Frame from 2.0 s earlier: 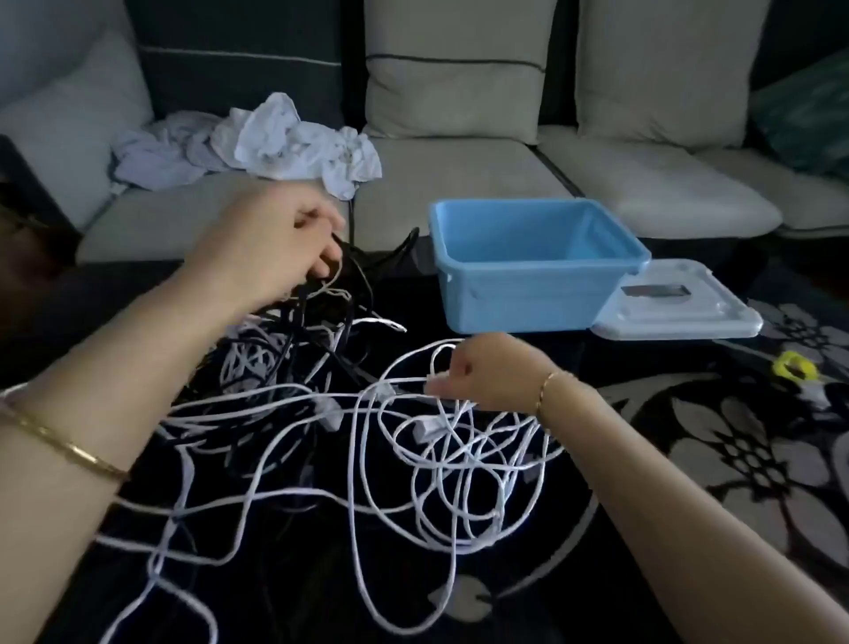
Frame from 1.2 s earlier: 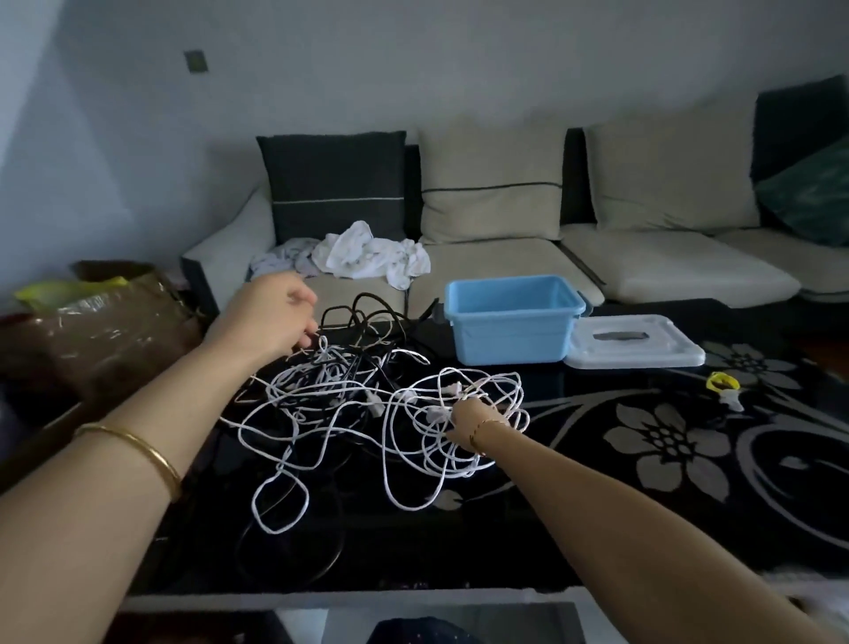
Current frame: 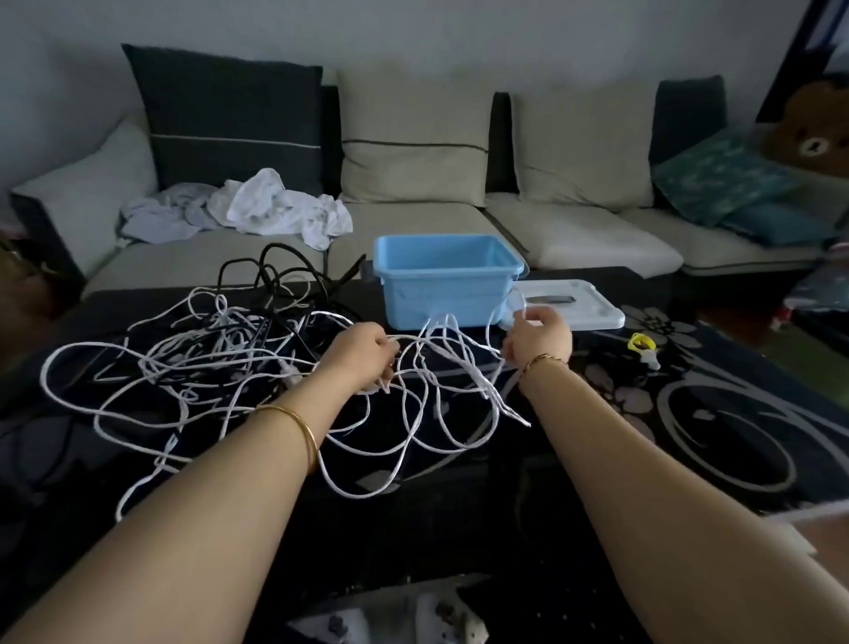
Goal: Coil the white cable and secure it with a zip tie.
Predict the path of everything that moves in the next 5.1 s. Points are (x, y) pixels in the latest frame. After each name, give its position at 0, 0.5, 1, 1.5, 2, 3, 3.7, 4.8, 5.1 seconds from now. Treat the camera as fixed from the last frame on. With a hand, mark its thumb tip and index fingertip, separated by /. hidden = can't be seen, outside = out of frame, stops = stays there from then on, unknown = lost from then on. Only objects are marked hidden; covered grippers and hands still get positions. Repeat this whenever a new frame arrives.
white power cable with plug: (444, 372) (434, 378) (439, 369) (413, 370) (418, 376) (446, 356) (451, 359) (460, 369) (434, 348)
left hand: (394, 343)/(391, 363) (419, 329)/(443, 324) (383, 384)/(382, 385) (410, 355)/(421, 345) (423, 335)/(428, 325) (379, 342)/(387, 344) (344, 290)/(357, 288) (454, 299)/(481, 317) (435, 252)/(427, 230)
right hand: (521, 319)/(514, 317) (427, 335)/(427, 298) (536, 338)/(521, 308) (425, 338)/(423, 353) (408, 333)/(420, 346) (512, 336)/(508, 328) (550, 268)/(527, 276) (473, 296)/(474, 294) (436, 351)/(420, 370)

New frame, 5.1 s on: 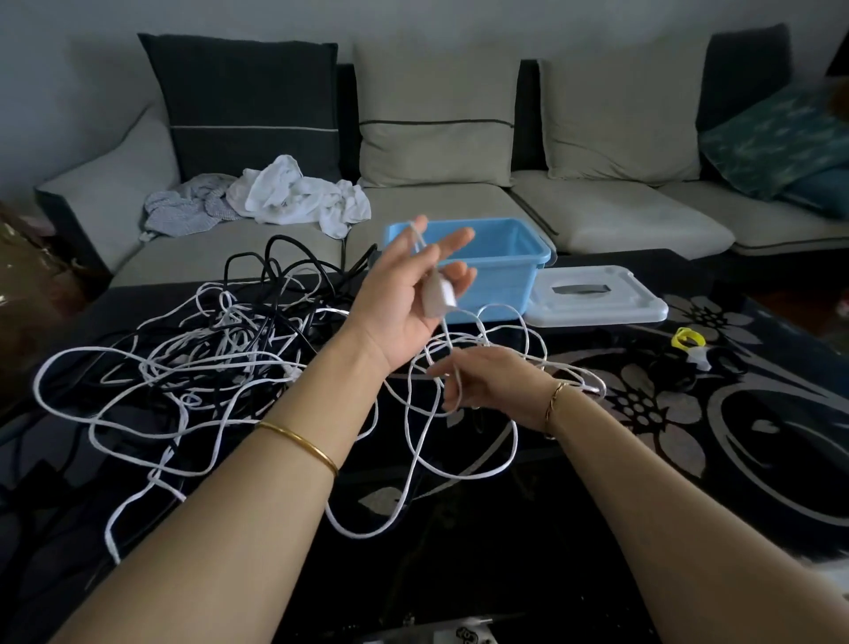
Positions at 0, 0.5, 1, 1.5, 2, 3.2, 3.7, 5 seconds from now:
white power cable with plug: (444, 352) (443, 367) (478, 371) (441, 379) (444, 386) (464, 382) (462, 373) (448, 361)
left hand: (442, 244)/(434, 217) (411, 269)/(398, 215) (457, 279)/(478, 308) (409, 228)/(450, 233) (390, 280)/(389, 247) (418, 286)/(423, 263) (449, 264)/(501, 286) (458, 277)/(512, 289)
right hand: (447, 354)/(430, 376) (459, 355)/(457, 361) (457, 285)/(465, 269) (444, 332)/(428, 343) (425, 352)/(432, 361) (448, 318)/(447, 326) (484, 301)/(472, 309) (484, 295)/(475, 298)

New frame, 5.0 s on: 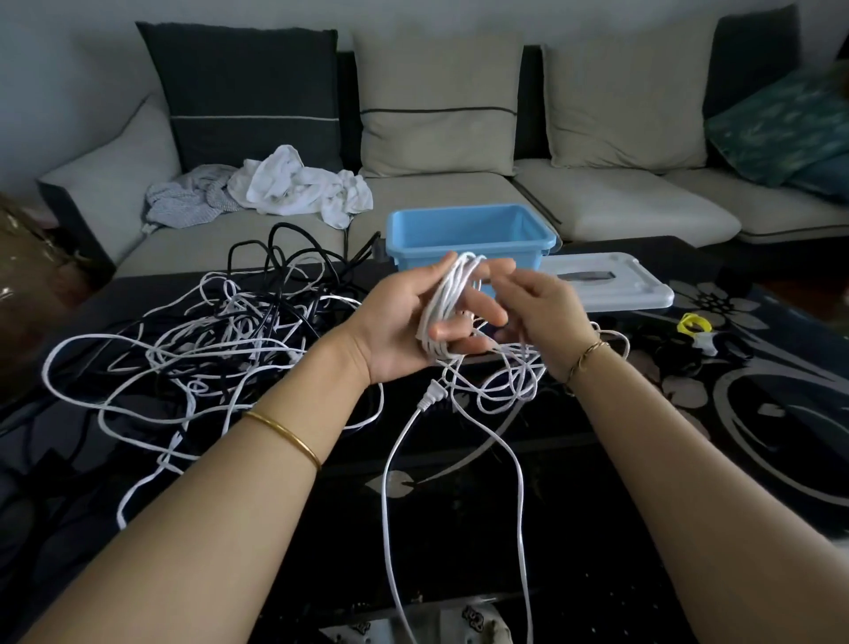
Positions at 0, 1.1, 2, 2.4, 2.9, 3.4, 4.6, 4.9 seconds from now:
white power cable with plug: (454, 345) (462, 355) (432, 350) (472, 366) (467, 343) (452, 351) (432, 340) (447, 317)
left hand: (464, 259)/(518, 271) (468, 271)/(497, 287) (404, 270)/(415, 258) (472, 309)/(467, 321) (366, 233)/(380, 238) (419, 248)/(439, 258) (407, 266)/(408, 274) (472, 330)/(439, 319)
right hand: (489, 279)/(480, 282) (504, 249)/(497, 241) (460, 316)/(453, 322) (496, 291)/(497, 265) (564, 346)/(559, 356) (470, 289)/(456, 273) (474, 339)/(460, 343) (486, 301)/(490, 277)

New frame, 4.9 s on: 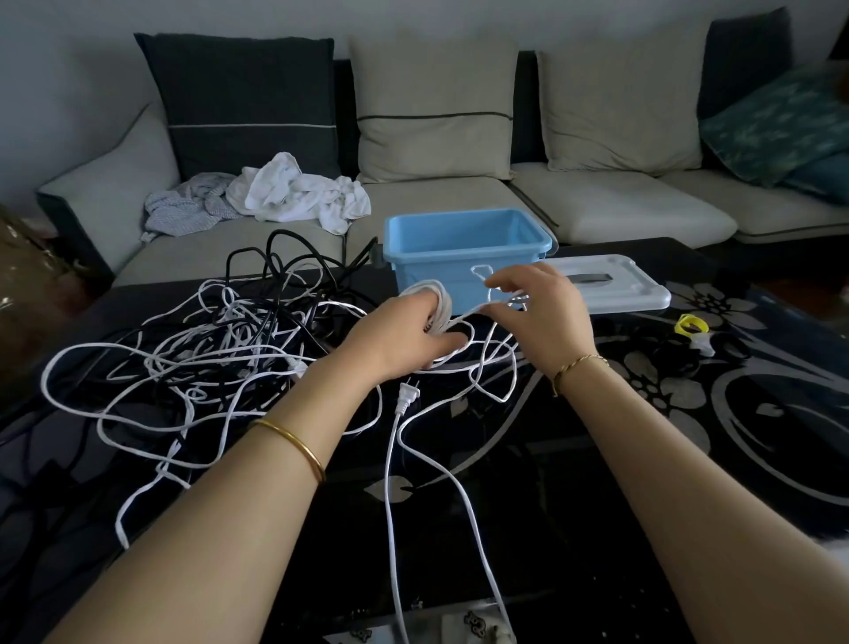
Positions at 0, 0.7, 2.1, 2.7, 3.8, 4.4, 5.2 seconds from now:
white power cable with plug: (444, 321) (434, 305) (438, 311) (372, 279) (406, 281) (448, 291) (488, 342)
left hand: (469, 334)/(436, 323) (424, 226)/(472, 244) (428, 247)/(470, 251) (320, 230)/(346, 239) (434, 279)/(418, 272) (491, 316)/(474, 286) (496, 325)/(539, 332)
right hand: (483, 305)/(486, 281) (499, 318)/(486, 325) (497, 291)/(490, 308) (480, 337)/(482, 368) (440, 308)/(452, 311) (482, 289)/(493, 309) (509, 296)/(509, 295)

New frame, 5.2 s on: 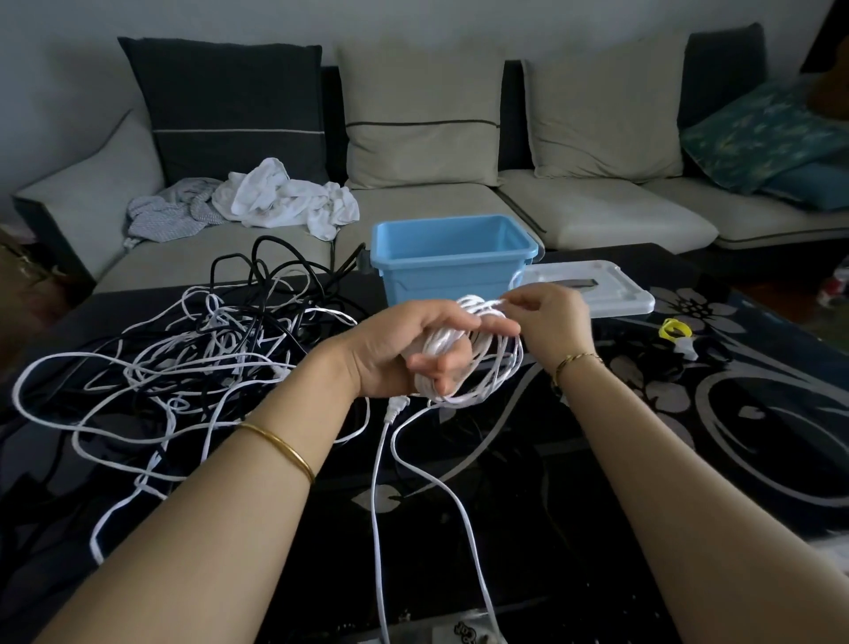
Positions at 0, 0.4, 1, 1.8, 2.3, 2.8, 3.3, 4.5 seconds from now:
white power cable with plug: (475, 348) (400, 297) (365, 267) (417, 270) (383, 268) (368, 283) (419, 303) (405, 293)
left hand: (482, 331)/(525, 339) (398, 237)/(405, 231) (356, 213)/(350, 206) (435, 226)/(443, 199) (383, 227)/(379, 212) (376, 255)/(386, 260) (457, 299)/(440, 319) (421, 314)/(415, 323)
right hand: (496, 302)/(496, 302) (473, 350)/(463, 310) (556, 359)/(545, 357) (418, 335)/(424, 335) (473, 324)/(486, 315) (430, 372)/(455, 374) (475, 303)/(476, 293) (469, 284)/(479, 291)

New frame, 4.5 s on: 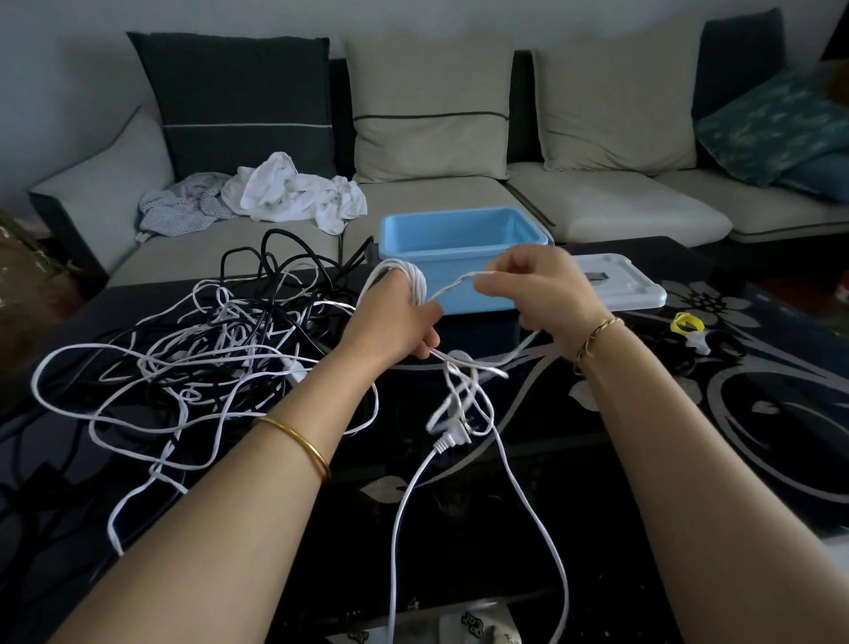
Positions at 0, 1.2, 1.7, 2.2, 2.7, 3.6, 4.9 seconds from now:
white power cable with plug: (414, 285) (394, 275) (431, 283) (354, 251) (386, 265) (422, 265) (455, 285)
left hand: (429, 307)/(423, 315) (400, 239)/(398, 237) (449, 320)/(428, 316) (379, 259)/(386, 267) (410, 271)/(416, 278) (417, 225)/(454, 216) (500, 300)/(481, 295)
right hand: (478, 276)/(488, 283) (461, 361)/(437, 364) (514, 296)/(495, 281) (582, 340)/(565, 338) (460, 319)/(465, 324) (479, 286)/(500, 290) (494, 277)/(506, 261)

